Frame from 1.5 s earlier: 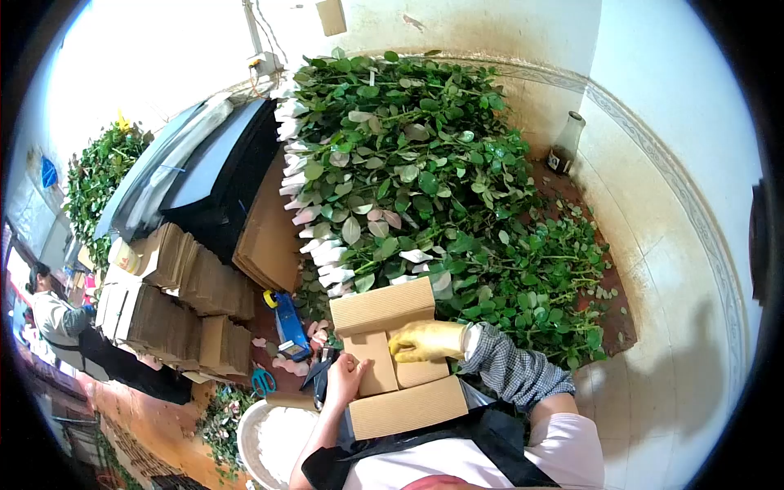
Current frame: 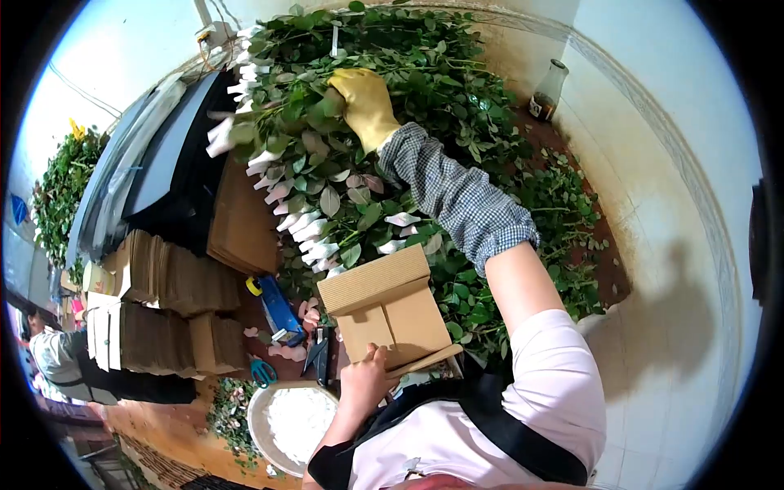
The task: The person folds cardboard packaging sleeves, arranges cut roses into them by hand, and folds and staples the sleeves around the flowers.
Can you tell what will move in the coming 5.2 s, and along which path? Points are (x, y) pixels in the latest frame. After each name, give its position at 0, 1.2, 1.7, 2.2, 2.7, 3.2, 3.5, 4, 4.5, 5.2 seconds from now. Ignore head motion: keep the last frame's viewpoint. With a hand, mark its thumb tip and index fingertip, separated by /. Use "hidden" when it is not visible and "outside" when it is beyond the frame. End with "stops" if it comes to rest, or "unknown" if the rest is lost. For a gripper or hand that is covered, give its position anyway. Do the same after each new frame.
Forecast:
long-stemmed pink rose: (300, 119) (317, 136) (448, 208) (472, 178) (463, 185) (462, 189) (454, 331) (440, 338) stops
long-stemmed rose with white net: (306, 104) (323, 125) (461, 165) (458, 135) (490, 166) (490, 166) (490, 166) (490, 161) (495, 221) (495, 221)
left hand: (395, 381)/(382, 353) (395, 375)/(383, 356) (406, 370)/(377, 350) (410, 366)/(381, 349) (410, 365)/(381, 349) (407, 365)/(378, 349) (363, 341)/(371, 341) (389, 372)/(381, 358) stops
right hand: (344, 93)/(330, 83) (368, 106)/(361, 102) (532, 180)/(525, 166) (549, 163)/(549, 150) (500, 206)/(509, 189) (531, 194)/(529, 180) (506, 309)/(494, 305) (486, 158)/(486, 147) (458, 186)/(453, 173) (423, 136)/(414, 126)

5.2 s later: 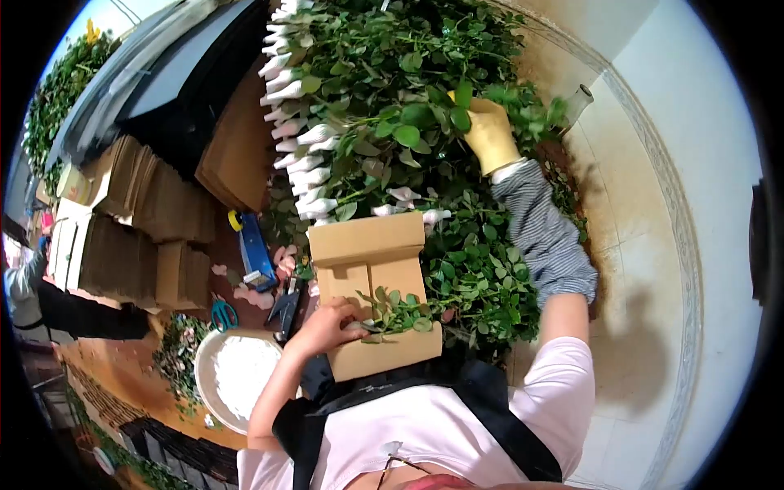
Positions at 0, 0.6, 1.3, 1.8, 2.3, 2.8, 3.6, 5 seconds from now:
long-stemmed pink rose: (423, 316) (415, 325) (409, 322) (410, 321) (406, 323) (412, 318) stops
long-stemmed pink rose: (410, 122) (423, 300) (411, 304) (404, 302) (398, 304) (403, 301) (414, 305) (413, 307)
long-stemmed rose with white net: hidden (407, 160) (416, 158) (434, 292) (428, 286) (441, 279) outside (437, 45)
left hand: (363, 336)/(357, 320) (359, 330)/(353, 324) (353, 321)/(354, 303) stops
right hand: (455, 111)/(450, 99) (477, 296)/(467, 293) (411, 168)/(408, 158) (444, 287)/(442, 289) (438, 287)/(436, 290) (448, 284)/(444, 279) outside (407, 69)/(404, 65)

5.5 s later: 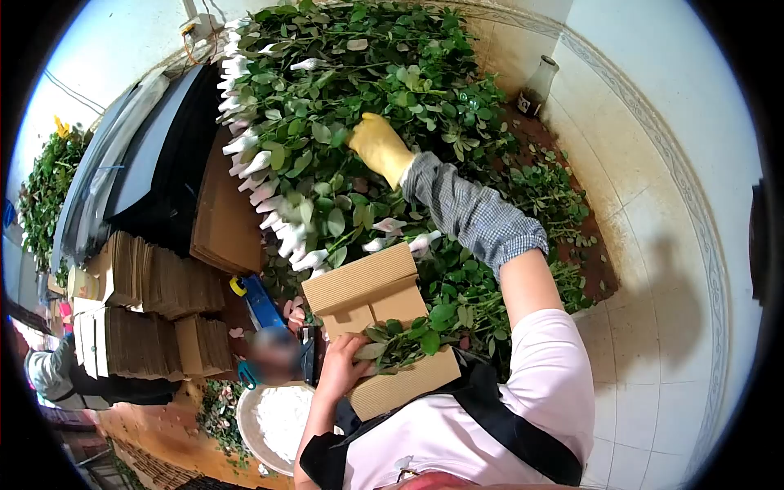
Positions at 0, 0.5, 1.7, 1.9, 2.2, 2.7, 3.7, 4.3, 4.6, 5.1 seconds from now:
long-stemmed pink rose: (343, 141) (322, 199) (432, 311) (423, 317) (417, 318) (413, 325) (416, 319) (423, 320) stops
long-stemmed pink rose: hidden hidden (405, 212) (405, 212) (403, 218) (411, 305) (416, 302) stops
long-stemmed rose with white net: hidden hidden hidden hidden hidden (376, 226) (384, 214) (462, 200) (449, 217) (449, 217)
long-stemmed pink rose: hidden hidden hidden hidden hidden hidden (336, 141) (336, 141) (336, 141) (318, 159)
left hand: (366, 362)/(366, 342) (366, 361)/(366, 341) (364, 361)/(366, 344) (365, 363)/(366, 343) (361, 361)/(355, 338) (364, 360)/(356, 330) stops
right hand: (358, 141)/(359, 146) (357, 173)/(360, 182) (470, 299)/(469, 296) (481, 301)/(472, 285) (431, 224)/(428, 210) (457, 295)/(457, 296) (402, 198)/(396, 189) (493, 184)/(482, 179) (426, 193)/(411, 182) (370, 173)/(368, 167)

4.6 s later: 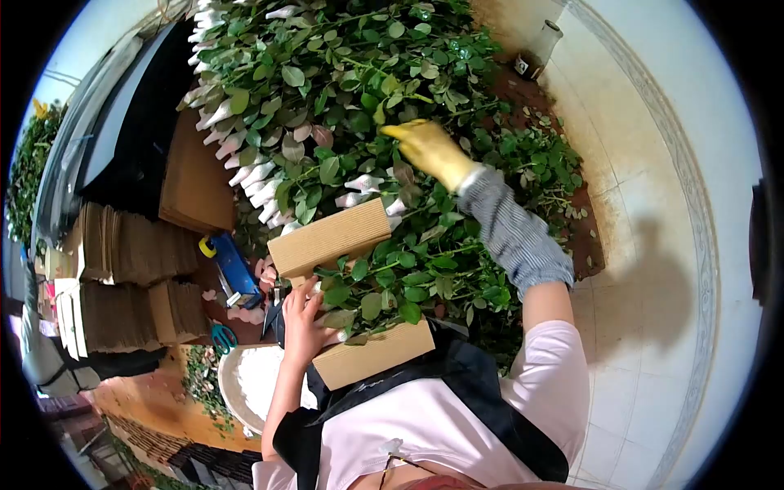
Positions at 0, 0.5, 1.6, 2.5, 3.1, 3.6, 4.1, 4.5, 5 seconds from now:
long-stemmed pink rose: (402, 315) (408, 316) (389, 323) (402, 322) (376, 327) (371, 326) (378, 321) (402, 320) (404, 325)
long-stemmed pink rose: (394, 265) (396, 263) (386, 280) (389, 276) (379, 273) (377, 263) (379, 270) (379, 278) (376, 266)
long-stemmed pink rose: (306, 89) (287, 109) (388, 272) (395, 261) (381, 262) (380, 268) (374, 259) (384, 254) (376, 250)
left hand: (335, 325)/(322, 296) (335, 322)/(322, 293) (332, 327)/(323, 296) (330, 321)/(323, 303) (331, 325)/(326, 304) (330, 327)/(324, 300) (334, 324)/(325, 300) (332, 321)/(328, 292) (284, 325)/(289, 320)
right hand: (405, 147)/(389, 134) (340, 123)/(338, 116) (462, 263)/(448, 266) (443, 254)/(437, 247) (435, 271)/(424, 246) (441, 254)/(438, 234) (423, 260)/(413, 247) (424, 254)/(421, 236) (402, 280)/(393, 256)

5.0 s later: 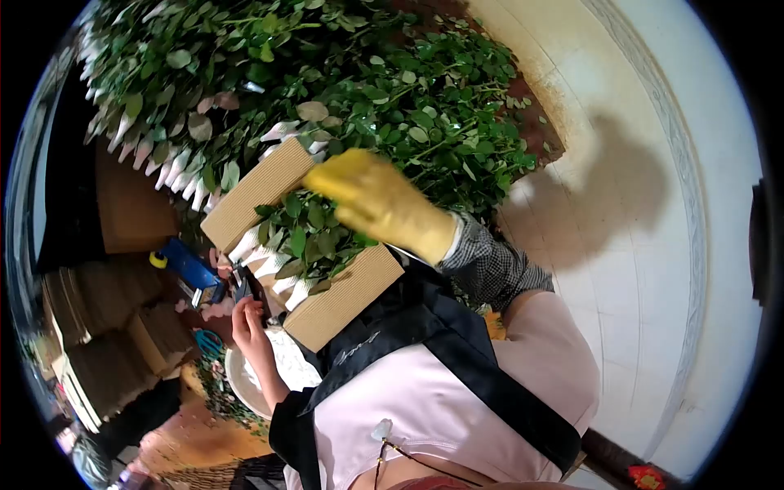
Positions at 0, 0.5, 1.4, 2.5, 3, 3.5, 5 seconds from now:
long-stemmed pink rose: (322, 216) (322, 216) (322, 216) (322, 216) (317, 201) (319, 201) (304, 213)
left hand: (248, 303)/(252, 297) (292, 298)/(286, 301) (279, 286)/(279, 289) (267, 265)/(263, 276) (258, 265)/(250, 260) (245, 271)/(242, 278) (267, 287)/(267, 281)
right hand: (333, 207)/(313, 184) (318, 281)/(309, 271) (311, 263)/(303, 249) (301, 251)/(302, 240) (289, 240)/(295, 224) (288, 232)/(290, 223) (309, 279)/(308, 263)

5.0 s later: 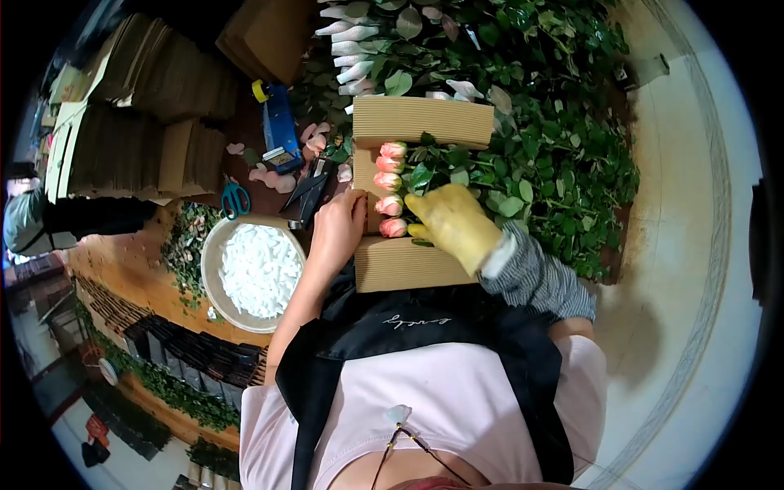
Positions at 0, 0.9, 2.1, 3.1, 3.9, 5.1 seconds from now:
corrugated cardboard sleeve: (419, 196) (419, 196) (419, 196) (419, 196) (419, 196) (422, 167)
small cardboard divider: hidden hidden hidden (190, 158) (418, 211) (386, 179)
left hand: (361, 201)/(362, 195) (392, 217)/(388, 209) (385, 181)/(371, 165) (186, 159)/(161, 148) (394, 228)/(388, 228) (391, 214)/(398, 171)
right hand: (409, 226)/(418, 212) (408, 189)/(412, 179) (389, 175)/(376, 157) (414, 183)/(413, 162) (437, 207)/(428, 198) (472, 244)/(454, 202)

